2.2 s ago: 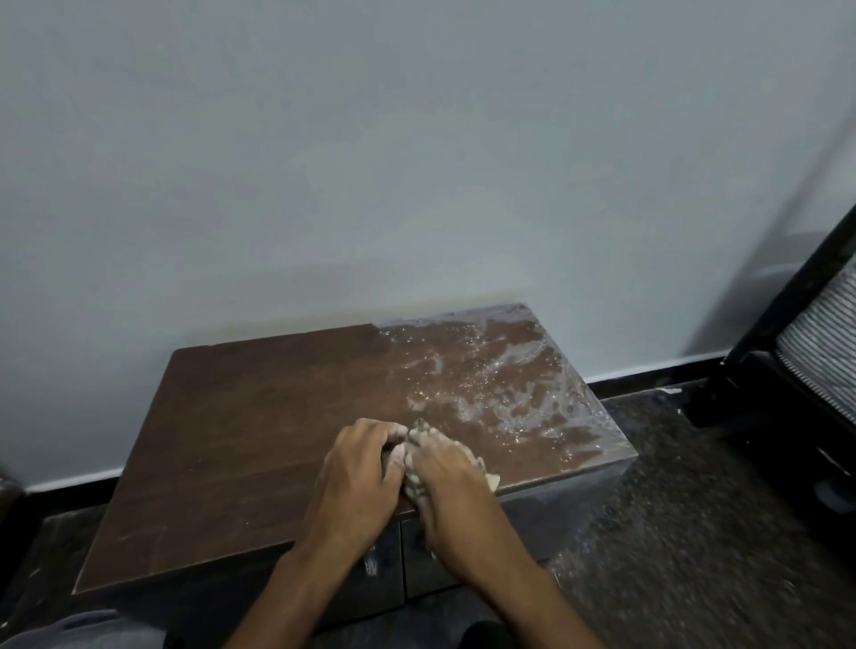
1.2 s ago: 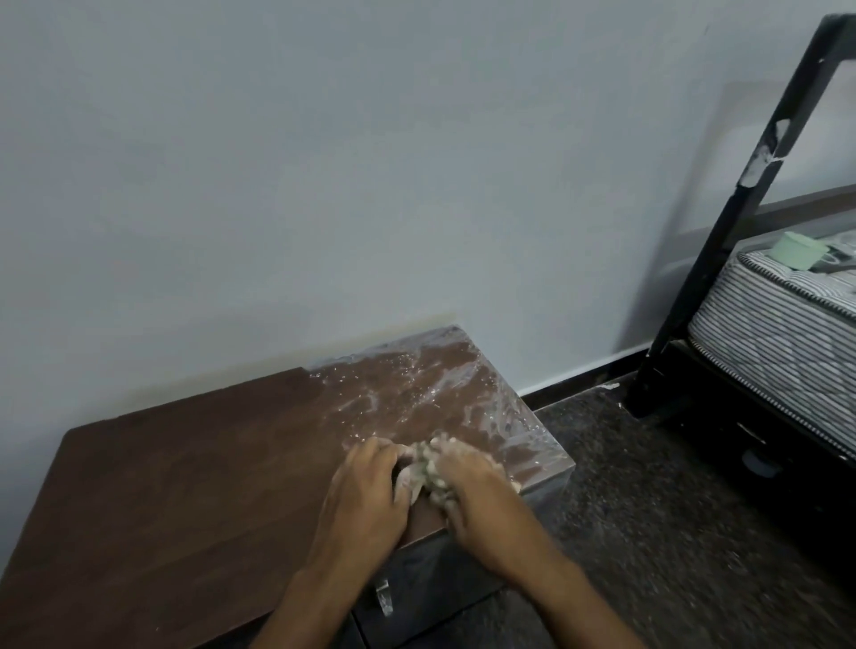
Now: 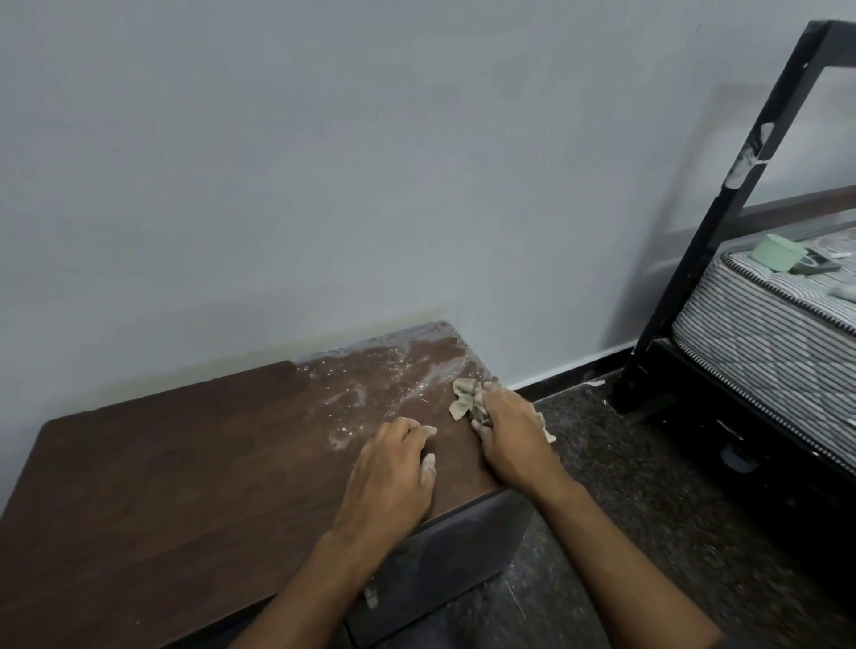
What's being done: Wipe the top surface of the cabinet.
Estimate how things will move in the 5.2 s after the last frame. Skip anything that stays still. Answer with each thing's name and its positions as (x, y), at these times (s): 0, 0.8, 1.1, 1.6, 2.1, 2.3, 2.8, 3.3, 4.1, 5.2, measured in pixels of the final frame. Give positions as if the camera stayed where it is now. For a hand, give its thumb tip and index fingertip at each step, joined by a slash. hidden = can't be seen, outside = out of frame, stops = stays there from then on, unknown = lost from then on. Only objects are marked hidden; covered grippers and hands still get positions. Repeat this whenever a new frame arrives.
striped beige cleaning cloth: (477, 404) (345, 495) (360, 463) (329, 441) (293, 363) (297, 397) (251, 509) (263, 555) (260, 401) (360, 492)
left hand: (437, 451)/(439, 425) (313, 466)/(329, 451) (304, 475)/(312, 457) (303, 435)/(310, 422) (273, 384)/(268, 375) (274, 371)/(270, 369) (250, 399)/(253, 393) (248, 428)/(255, 416) (236, 409)/(237, 400) (339, 446)/(351, 430)
right hand: (476, 421)/(482, 390) (346, 510)/(324, 474) (367, 486)/(359, 461) (325, 454)/(314, 413) (288, 373)/(293, 351) (288, 408)/(275, 385) (241, 545)/(221, 514) (280, 565)/(260, 537) (253, 413)/(251, 402) (348, 527)/(336, 502)

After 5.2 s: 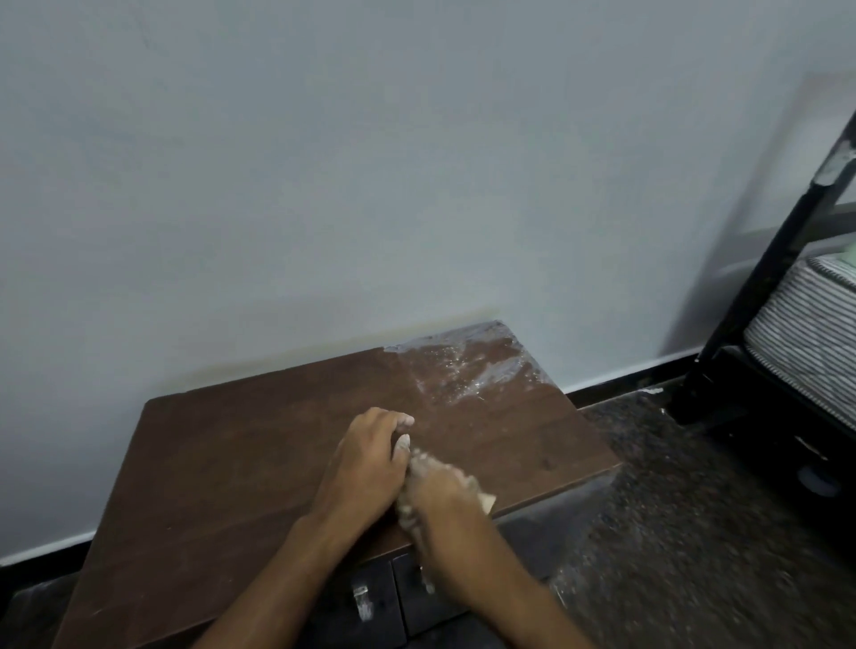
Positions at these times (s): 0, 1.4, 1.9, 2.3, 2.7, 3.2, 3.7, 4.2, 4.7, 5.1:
striped beige cleaning cloth: (424, 482) (517, 417) (529, 406) (529, 395) (520, 384) (498, 418) (468, 442) (434, 397) (501, 353) (496, 342)
left hand: (404, 437)/(414, 422) (472, 448)/(476, 426) (449, 445)/(453, 426) (445, 450)/(450, 433) (444, 450)/(448, 432) (443, 448)/(447, 430) (361, 409)/(377, 396) (388, 409)/(401, 394) (428, 396)/(438, 379) (420, 380)/(428, 365)
right hand: (412, 514)/(401, 489) (523, 431)/(518, 392) (532, 423)/(527, 391) (529, 407)/(528, 376) (526, 400)/(524, 378) (509, 437)/(498, 414) (477, 464)/(465, 421) (440, 410)/(436, 383) (504, 364)/(506, 344) (499, 355)/(495, 344)

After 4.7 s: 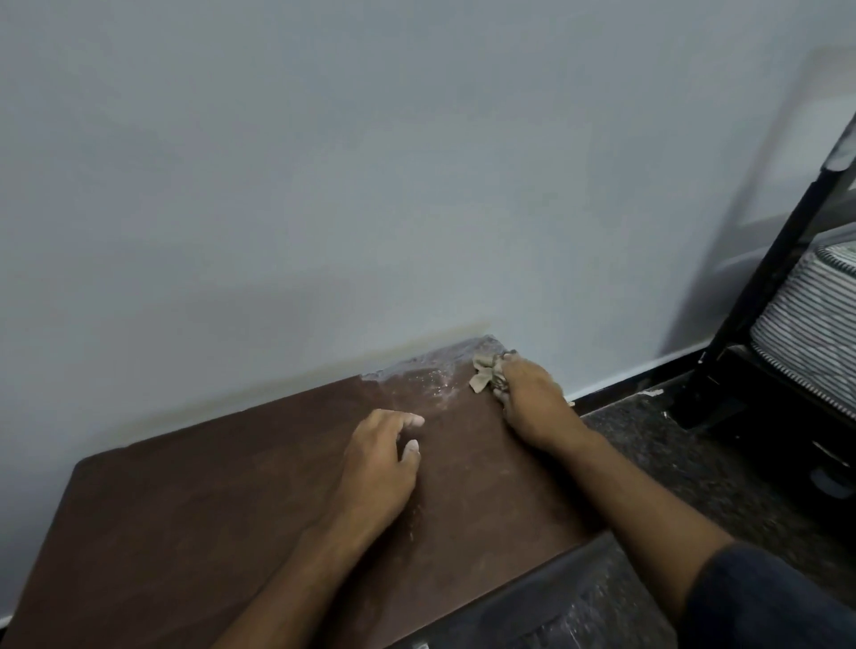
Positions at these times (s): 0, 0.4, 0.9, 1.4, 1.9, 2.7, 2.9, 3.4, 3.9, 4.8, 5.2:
striped beige cleaning cloth: (495, 375) (488, 362) (478, 341) (386, 374) (357, 425) (408, 473) (452, 395) (433, 360) (407, 367) (409, 447) (523, 431)
left hand: (413, 438)/(424, 417) (403, 417)/(412, 398) (386, 408)/(394, 387) (324, 403)/(329, 387) (329, 402)/(335, 393) (389, 392)/(395, 386) (401, 394)/(404, 385) (355, 394)/(357, 383) (337, 390)/(342, 377) (382, 406)/(388, 393) (430, 450)/(438, 437)
right hand: (499, 388)/(499, 363) (492, 378)/(487, 364) (482, 352)/(483, 348) (391, 385)/(387, 370) (356, 438)/(335, 419) (418, 496)/(395, 460) (462, 410)/(452, 387) (433, 372)/(435, 358) (411, 380)/(406, 365) (387, 476)/(380, 443) (522, 448)/(516, 415)

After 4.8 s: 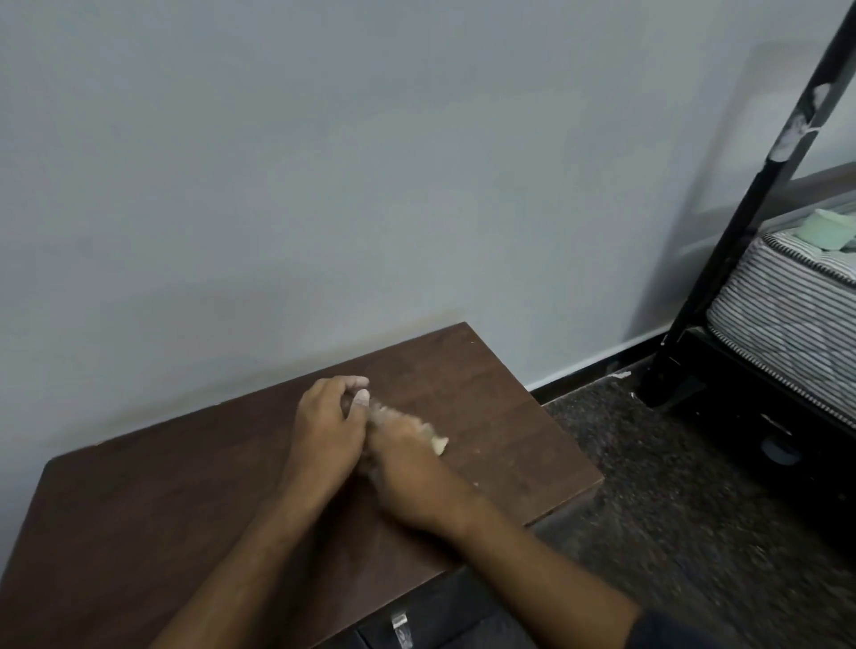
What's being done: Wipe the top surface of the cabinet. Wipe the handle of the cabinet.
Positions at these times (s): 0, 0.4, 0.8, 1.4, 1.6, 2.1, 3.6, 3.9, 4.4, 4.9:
striped beige cleaning cloth: (388, 431) (497, 412) (532, 452) (405, 568) (310, 619) outside (473, 530) (505, 510) (551, 485) (360, 587)
left hand: (360, 392)/(366, 379) (407, 433)/(415, 420) (417, 457)/(427, 443) (364, 511)/(372, 486) (273, 545)/(284, 515) (132, 634)/(146, 597) (378, 606)/(386, 584) (456, 580)/(460, 557) (445, 598)/(453, 568) outside
right hand: (366, 459)/(359, 428) (496, 428)/(490, 397) (540, 480)/(528, 432) (434, 605)/(379, 573) outside outside/(221, 643) (512, 552)/(477, 513) (539, 546)/(507, 497) (591, 518)/(558, 471) (392, 621)/(367, 570)

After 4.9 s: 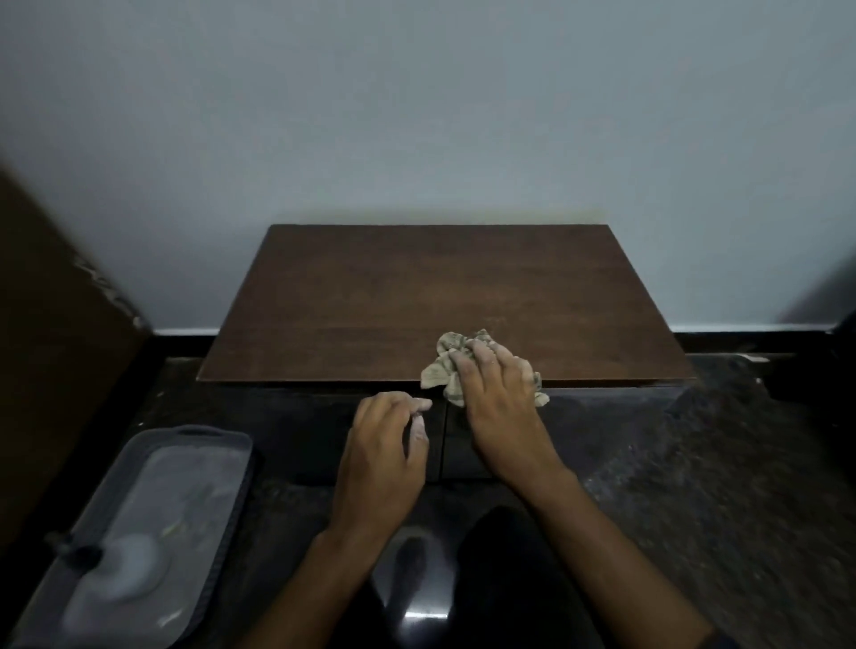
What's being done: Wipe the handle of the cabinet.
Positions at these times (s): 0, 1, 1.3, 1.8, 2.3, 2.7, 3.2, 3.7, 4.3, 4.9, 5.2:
striped beige cleaning cloth: (457, 365) (462, 369) (431, 389) (403, 416) (413, 419) (411, 466) (395, 490) (405, 501) (427, 451) (417, 462) (425, 440)
left hand: (419, 422)/(427, 406) (410, 449)/(417, 435) (404, 444)/(406, 423) (379, 458)/(394, 448) (384, 440)/(389, 423) (413, 438)/(406, 446) (397, 433)/(396, 441) (399, 433)/(400, 442) (409, 425)/(408, 431) (413, 422)/(411, 421) (411, 419)/(410, 422)
right hand: (475, 391)/(464, 361) (472, 395)/(461, 351) (451, 415)/(437, 369) (416, 425)/(412, 397) (418, 436)/(424, 402) (412, 483)/(414, 439) (405, 483)/(410, 479) (411, 482)/(417, 492) (448, 421)/(449, 407) (438, 433)/(437, 410) (441, 419)/(442, 407)

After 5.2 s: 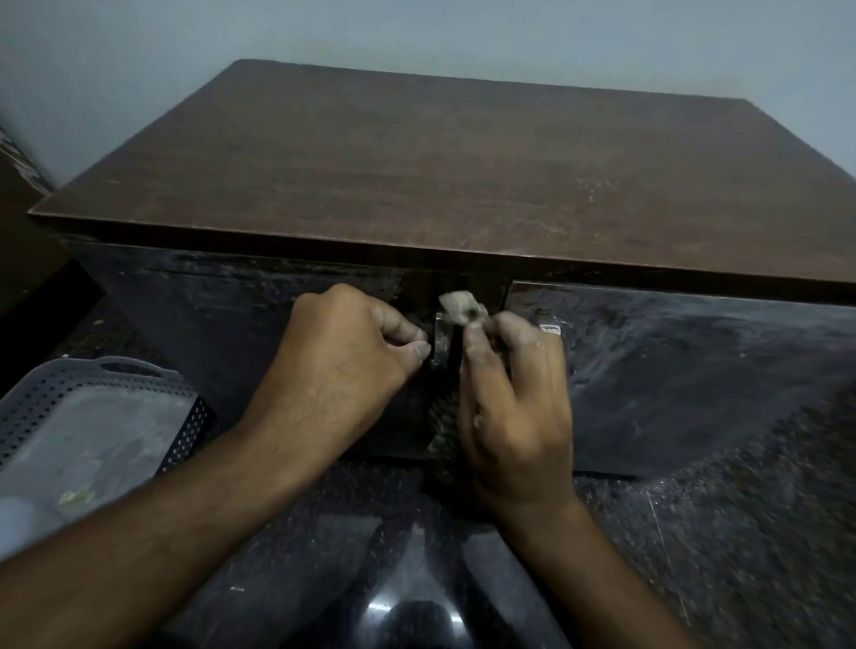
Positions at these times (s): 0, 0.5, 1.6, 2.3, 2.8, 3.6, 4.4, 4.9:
striped beige cleaning cloth: (452, 381) (431, 426) (403, 424) (416, 427) (422, 405) (433, 424) (416, 431) (425, 455)
left hand: (432, 339)/(431, 344) (433, 345)/(429, 336) (384, 391)/(381, 381) (399, 355)/(402, 341) (417, 363)/(397, 344) (425, 399)/(404, 369) (402, 337)/(417, 320) (420, 332)/(416, 323)
right hand: (484, 347)/(487, 327) (480, 366)/(484, 358) (414, 320)/(418, 337) (445, 336)/(447, 310) (464, 335)/(452, 312) (475, 335)/(465, 312) (454, 333)/(452, 312) (447, 385)/(443, 365)

